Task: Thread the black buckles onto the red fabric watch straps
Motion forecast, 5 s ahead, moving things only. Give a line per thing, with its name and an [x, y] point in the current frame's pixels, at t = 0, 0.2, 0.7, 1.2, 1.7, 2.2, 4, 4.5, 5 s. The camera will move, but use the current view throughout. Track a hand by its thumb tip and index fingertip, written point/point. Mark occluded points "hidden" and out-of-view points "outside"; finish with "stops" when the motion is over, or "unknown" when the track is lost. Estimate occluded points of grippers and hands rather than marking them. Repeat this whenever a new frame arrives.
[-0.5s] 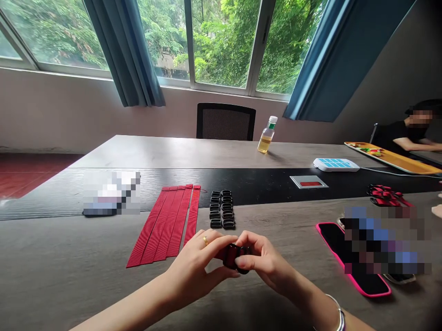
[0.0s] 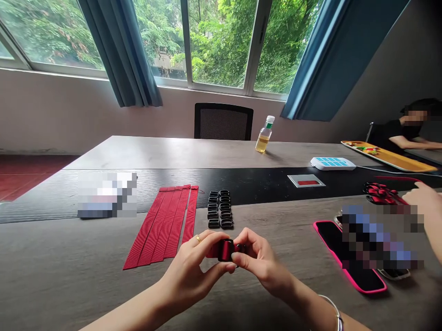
red fabric strap with black buckles: [227, 250] [227, 252] [223, 245] [235, 265] [243, 277] [257, 248] [263, 215] stops
red fabric strap: [190, 216] [190, 216] [190, 216] [190, 216] [190, 216] [190, 216] [197, 289] [259, 269] [269, 269]
left hand: [234, 260]/[230, 242] [231, 261]/[233, 248] [228, 251]/[228, 235] [230, 280]/[238, 242] [246, 309]/[246, 266] [227, 269]/[234, 246] [195, 312]/[190, 322] [225, 225]/[227, 227] [227, 222]/[226, 224]
right hand: [232, 259]/[237, 252] [233, 254]/[236, 250] [230, 248]/[231, 245] [239, 240]/[236, 233] [249, 246]/[240, 245] [265, 232]/[249, 224] outside [239, 283]/[233, 280] [232, 287]/[230, 275]

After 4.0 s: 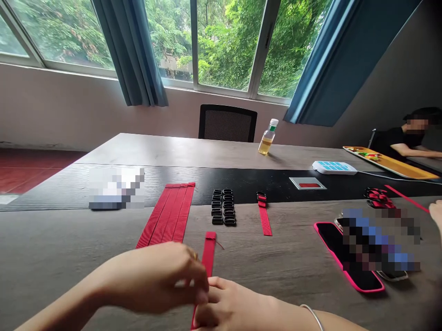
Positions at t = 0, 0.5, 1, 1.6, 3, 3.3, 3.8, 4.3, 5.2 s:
red fabric strap: [207, 271] [261, 256] [268, 257] [266, 258] [261, 241] [260, 240] [253, 239] [256, 253] [240, 247]
black loop buckle: [230, 222] [231, 223] [232, 220] [229, 235] hidden hidden hidden hidden hidden
black slider buckle: [218, 222] [218, 222] [218, 222] [218, 222] [219, 222] [219, 237] [222, 227] [231, 242] [233, 241]
left hand: [201, 296]/[196, 306] [228, 221]/[229, 224] [229, 219]/[229, 221] [228, 234]/[223, 240] [218, 224]/[216, 222] [218, 241]/[216, 236] [226, 228]/[227, 229] [234, 242]/[229, 251] [237, 243]/[226, 249]
right hand: outside [241, 275]/[235, 273] [234, 279]/[232, 268] [232, 240]/[239, 243] [241, 233]/[242, 236] [239, 234]/[241, 238] [240, 227]/[238, 231] [232, 239]/[226, 235] [235, 240]/[236, 244]

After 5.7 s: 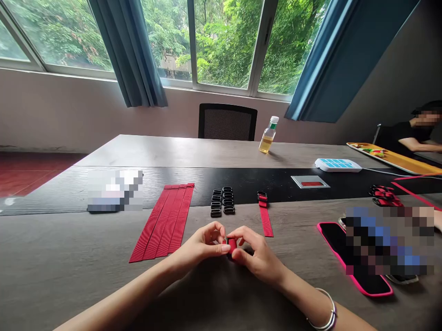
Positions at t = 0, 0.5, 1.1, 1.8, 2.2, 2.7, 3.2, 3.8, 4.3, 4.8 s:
red fabric strap: [232, 246] [225, 235] [224, 247] [223, 235] [231, 236] [229, 245] [230, 244] [223, 253] [230, 242] [226, 243]
black loop buckle: hidden hidden hidden [238, 234] [241, 236] [237, 248] hidden hidden hidden hidden
black slider buckle: [230, 246] [246, 240] [236, 249] [222, 235] [223, 237] [230, 242] [230, 242] [230, 251] [232, 240] [230, 241]
left hand: [233, 248]/[223, 240] [205, 225]/[196, 221] [238, 251]/[233, 256] [231, 245]/[228, 228] [230, 245]/[227, 232] [236, 249]/[237, 234] [233, 248]/[236, 233] [237, 266]/[238, 244] [235, 255]/[236, 235] [233, 253]/[237, 243]
right hand: [228, 257]/[226, 243] [245, 249]/[243, 237] [231, 267]/[229, 243] [239, 236]/[246, 242] [249, 230]/[258, 237] [242, 249]/[257, 252] [237, 243]/[240, 243] [237, 250]/[250, 243] [240, 241]/[247, 238] [238, 246]/[235, 249]

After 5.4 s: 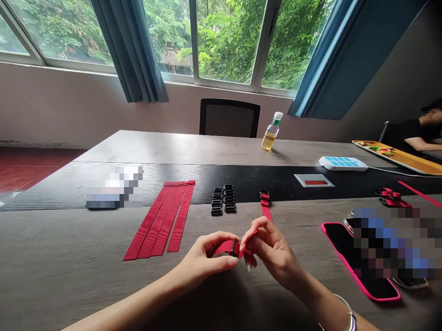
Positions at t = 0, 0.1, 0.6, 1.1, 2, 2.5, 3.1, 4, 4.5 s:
red fabric strap: [229, 247] [229, 245] [227, 250] [227, 257] [229, 245] [230, 256] [226, 249] [229, 247] [238, 253]
black slider buckle: [234, 247] [232, 244] [235, 248] [235, 256] [233, 245] [236, 255] [236, 250] [241, 248] [243, 252]
left hand: [238, 260]/[241, 244] [238, 260]/[239, 242] [238, 260]/[239, 241] [238, 272]/[240, 249] [235, 257]/[238, 236] [238, 270]/[242, 249] [235, 257]/[231, 236] [232, 239]/[223, 250] [239, 254]/[230, 259]
right hand: [255, 236]/[253, 236] [246, 242]/[245, 244] [242, 244]/[246, 242] [237, 253]/[245, 255] [240, 238]/[242, 246] [234, 247]/[241, 257] [227, 275]/[230, 243] [235, 259]/[236, 242] [233, 272]/[230, 246]

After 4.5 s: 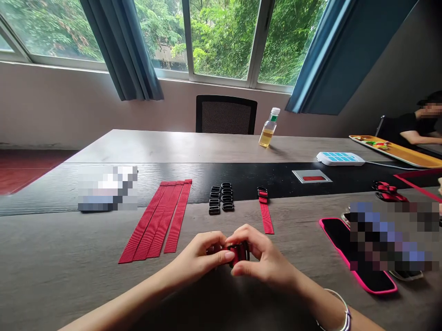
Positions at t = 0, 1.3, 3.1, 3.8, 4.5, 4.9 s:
red fabric strap: [236, 253] [239, 261] [253, 209] stops
red fabric strap: [178, 215] [178, 215] [206, 276] [246, 308] [256, 244] [253, 248]
black loop buckle: [247, 252] [245, 223] [252, 191] stops
black slider buckle: [241, 252] [243, 232] [253, 196] stops
black loop buckle: [228, 208] [228, 208] [228, 208] [231, 209] [216, 229] [221, 233]
left hand: [237, 254]/[228, 259] [216, 237]/[222, 235] outside [230, 211]/[231, 209] [218, 223]/[220, 220] [224, 233]/[227, 224]
right hand: [231, 272]/[228, 246] [242, 241]/[241, 242] [209, 314]/[201, 299] [222, 326]/[222, 307] [237, 236]/[236, 234] [232, 241]/[230, 239]

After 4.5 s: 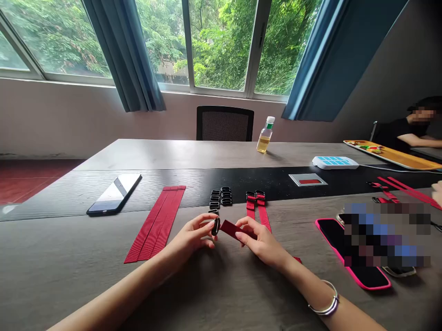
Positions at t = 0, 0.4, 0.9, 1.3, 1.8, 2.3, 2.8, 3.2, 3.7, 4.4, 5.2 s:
red fabric strap: [252, 239] [249, 242] [264, 246] [274, 245] [274, 244] [272, 242] [268, 243] [262, 242] [256, 238] [239, 248] [232, 240]
black slider buckle: [213, 212] [213, 212] [213, 212] [214, 216] [203, 292] [206, 284] [222, 230] [225, 232] [227, 242] [229, 239] [227, 243]
left hand: [218, 222]/[220, 220] [224, 230]/[227, 224] [224, 230]/[226, 222] [213, 218]/[211, 214] [217, 233]/[218, 237] [198, 293]/[206, 287] [227, 230]/[228, 229] [228, 231]/[229, 235] [232, 235]/[225, 246] [234, 239]/[225, 245] [235, 245]/[226, 250]
right hand: [235, 234]/[235, 232] [231, 238]/[230, 237] [230, 242]/[234, 243] [236, 239]/[240, 240] [236, 233]/[241, 235] [238, 230]/[242, 233] [237, 225]/[241, 230] [232, 231]/[236, 236] [229, 242]/[229, 243] [232, 236]/[238, 241] [224, 255]/[230, 243]

